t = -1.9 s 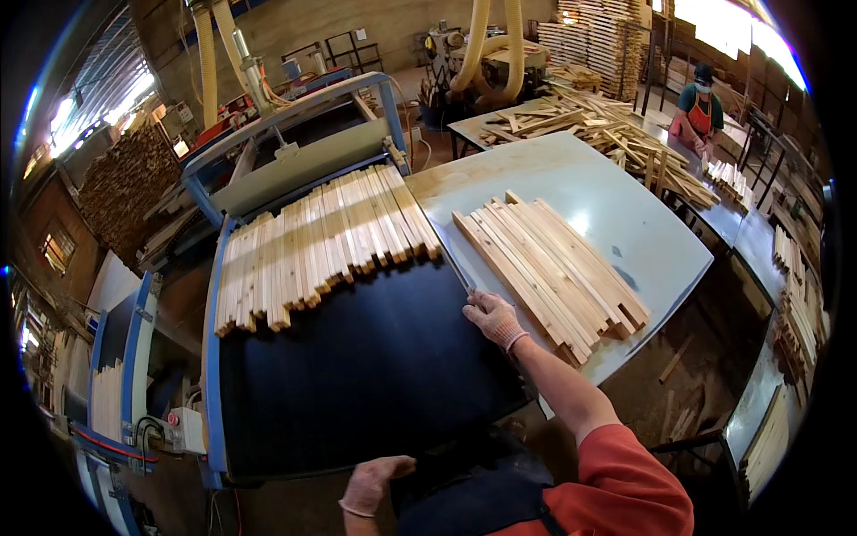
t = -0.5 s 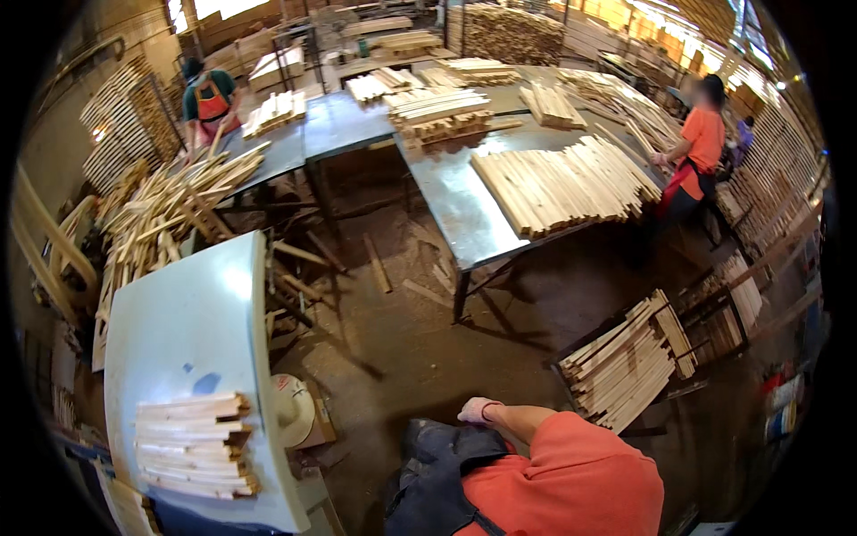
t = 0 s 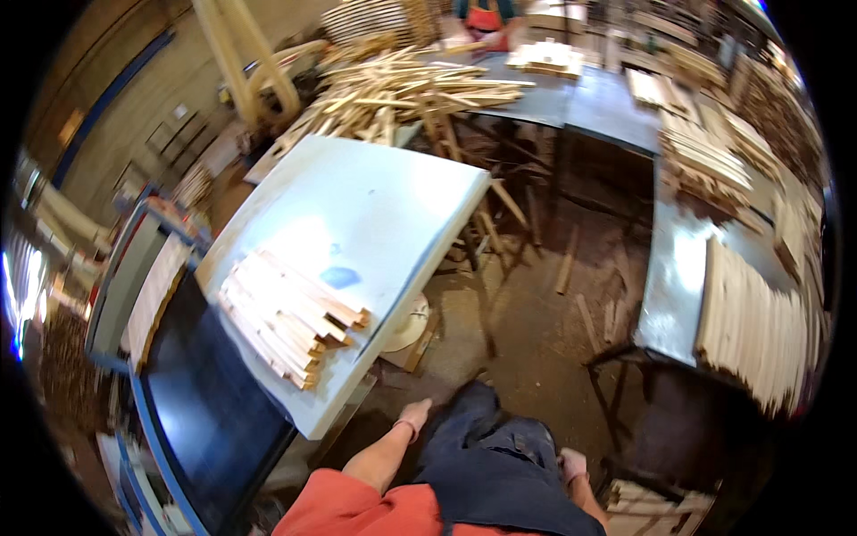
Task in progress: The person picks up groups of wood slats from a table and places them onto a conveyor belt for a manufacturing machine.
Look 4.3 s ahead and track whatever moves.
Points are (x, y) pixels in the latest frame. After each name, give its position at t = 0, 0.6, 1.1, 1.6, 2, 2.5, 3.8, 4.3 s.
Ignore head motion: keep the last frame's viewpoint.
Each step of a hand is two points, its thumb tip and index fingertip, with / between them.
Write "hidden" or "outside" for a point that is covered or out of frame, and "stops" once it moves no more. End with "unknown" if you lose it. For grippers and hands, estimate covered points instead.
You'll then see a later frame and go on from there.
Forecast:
narrow bundle of wood slats: (284, 319) (284, 319) (284, 319) (284, 319) (274, 330) (218, 430) (201, 503) hidden
left hand: (428, 401)/(425, 407) (473, 352)/(475, 363) (469, 439)/(469, 445) (477, 473)/(475, 475) (429, 505)/(442, 503) (419, 516)/(427, 513) (378, 495)/(391, 498) (427, 433)/(430, 442)
right hand: (555, 458)/(556, 460) (607, 317)/(605, 325) (458, 233)/(449, 232) (319, 264)/(336, 250) (288, 296)/(311, 282) (222, 409)/(237, 399) (440, 415)/(445, 410) (592, 420)/(592, 420)

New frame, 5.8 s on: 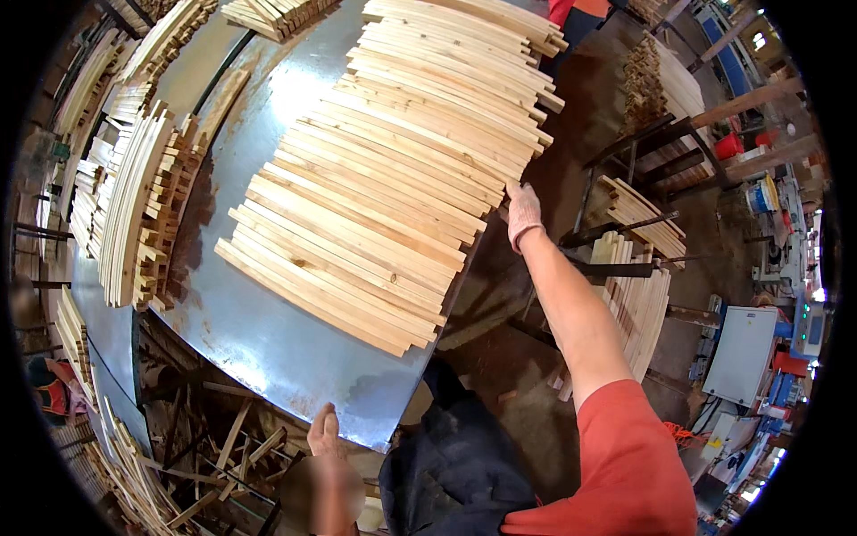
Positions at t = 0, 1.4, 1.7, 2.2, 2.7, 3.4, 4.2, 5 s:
wide bundle of wood slats: (362, 230) (329, 298) (356, 363) (356, 401) (294, 479) outside outside outside
left hand: (330, 413)/(331, 405) (299, 361)/(274, 356) (331, 425)/(308, 410) (343, 457)/(338, 442) (331, 525)/(319, 508) outside outside outside
right hand: (512, 180)/(516, 185) (439, 248)/(442, 216) (469, 324)/(466, 299) (458, 368)/(453, 354) (381, 399)/(373, 381) outside outside outside

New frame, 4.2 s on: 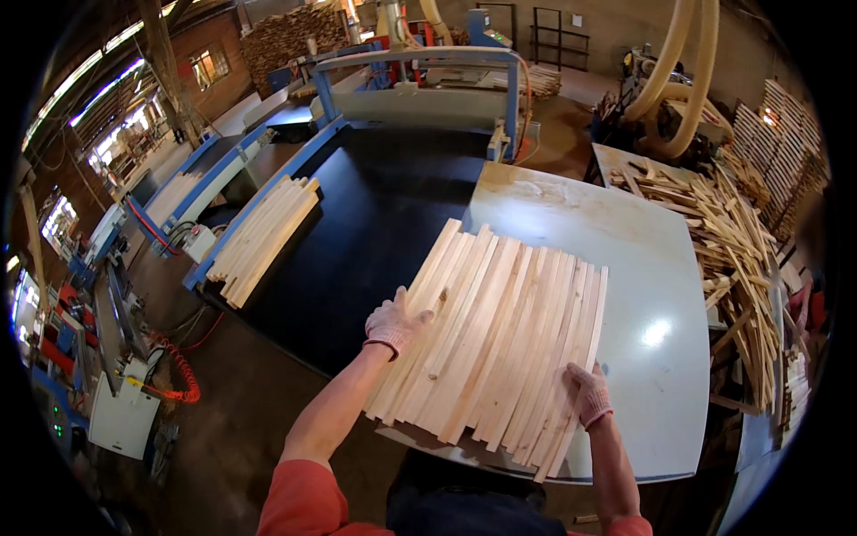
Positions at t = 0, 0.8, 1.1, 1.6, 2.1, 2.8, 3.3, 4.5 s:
wide bundle of wood slats: (493, 342) (332, 258) (344, 257) (399, 256) hidden hidden hidden hidden
left hand: (429, 314)/(399, 294) (304, 257)/(285, 242) (301, 257)/(285, 244) (415, 318)/(423, 301) outside (696, 519)/(690, 513) (720, 498)/(720, 499) (734, 504)/(727, 502)
right hand: (571, 366)/(577, 354) (393, 275)/(419, 279) (390, 281)/(418, 287) (424, 429)/(422, 408) outside outside unknown

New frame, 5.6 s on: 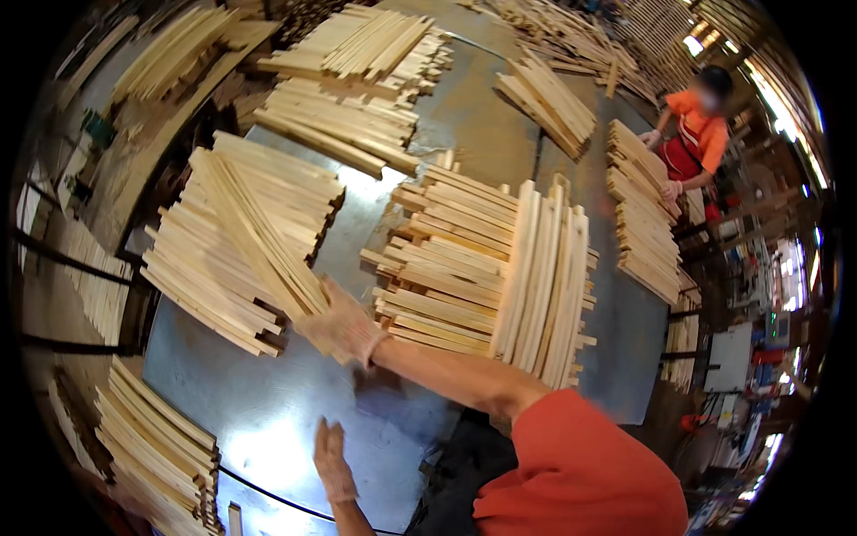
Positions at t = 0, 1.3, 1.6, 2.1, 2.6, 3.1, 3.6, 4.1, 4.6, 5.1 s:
handful of wood slats: (265, 244) (488, 272) (480, 261) stops
bundle of uneven wood slats: (228, 255) (228, 255) (228, 255) (232, 253) (224, 271) (257, 352) (333, 424) (391, 452) (393, 452) (412, 481)
left hand: (335, 432)/(325, 422) (480, 322)/(458, 309) (351, 363)/(341, 352) (258, 375)/(243, 373) (202, 347)/(186, 351) (258, 431)/(243, 434) (340, 491)/(323, 493) (377, 511)/(351, 513) (388, 515)/(371, 506) outside/(406, 534)
right hand: (295, 326)/(311, 287) (468, 408)/(458, 386) (370, 334)/(364, 311) (316, 215)/(339, 194) (263, 238)/(281, 220) (301, 330)/(324, 305) (396, 409)/(412, 378) (446, 413)/(459, 412) (443, 411)/(452, 411) (457, 430)/(456, 428)

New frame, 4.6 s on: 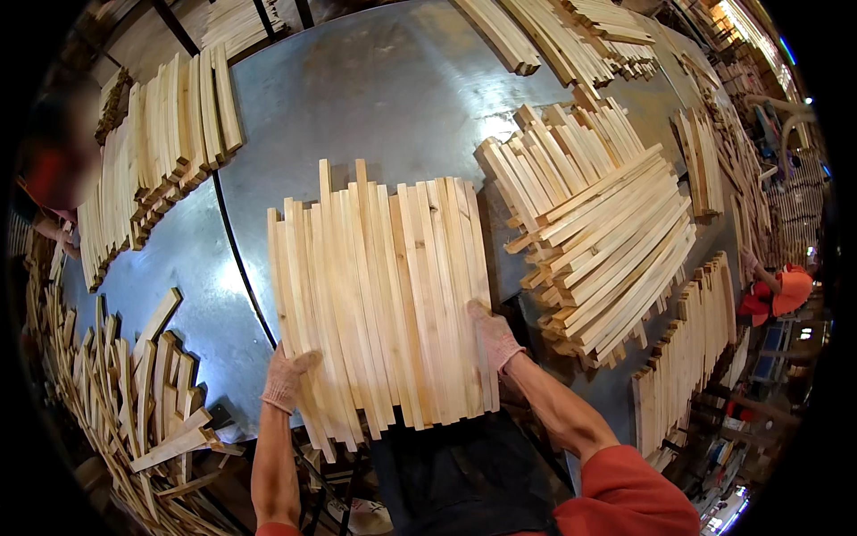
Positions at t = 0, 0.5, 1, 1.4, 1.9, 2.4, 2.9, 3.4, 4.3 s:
bundle of uneven wood slats: (383, 306) (376, 342) (275, 465) outside outside outside outside outside outside
left hand: (315, 353)/(305, 334) (320, 416)/(306, 392) outside outside outside outside outside outside outside
right hand: (469, 304)/(467, 322) (474, 324)/(469, 326) (374, 399)/(369, 390) outside outside outside outside stops

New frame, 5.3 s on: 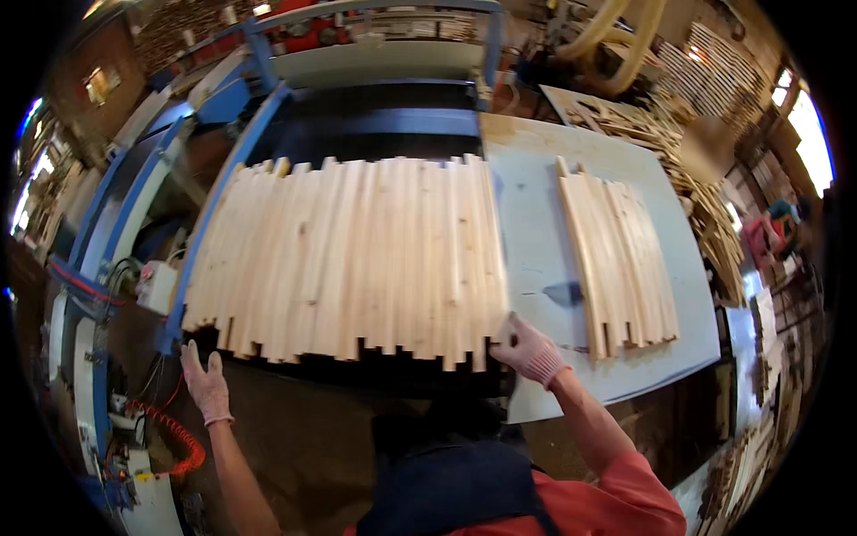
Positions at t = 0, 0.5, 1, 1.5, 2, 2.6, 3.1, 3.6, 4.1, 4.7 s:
bundle of uneven wood slats: (619, 264) (619, 264) (619, 264) (619, 264) (603, 270) (601, 265) (594, 263) stops
single wood slat: (498, 255) (524, 249) (578, 269) (579, 262) (578, 261) (578, 261) (573, 263) stops
left hand: (212, 356)/(191, 342) (162, 291)/(131, 278) (161, 284)/(140, 269) (415, 346)/(411, 314) (543, 323)/(532, 293) (573, 307)/(552, 277) (584, 317)/(559, 286) stops
right hand: (498, 349)/(517, 316) (565, 330)/(586, 289) (584, 361)/(607, 332) (578, 348)/(604, 324) (653, 296)/(672, 283) (656, 247)/(656, 261) (646, 253)/(649, 266) (645, 253)/(647, 265) (644, 264)/(643, 259) (645, 255)/(648, 266)

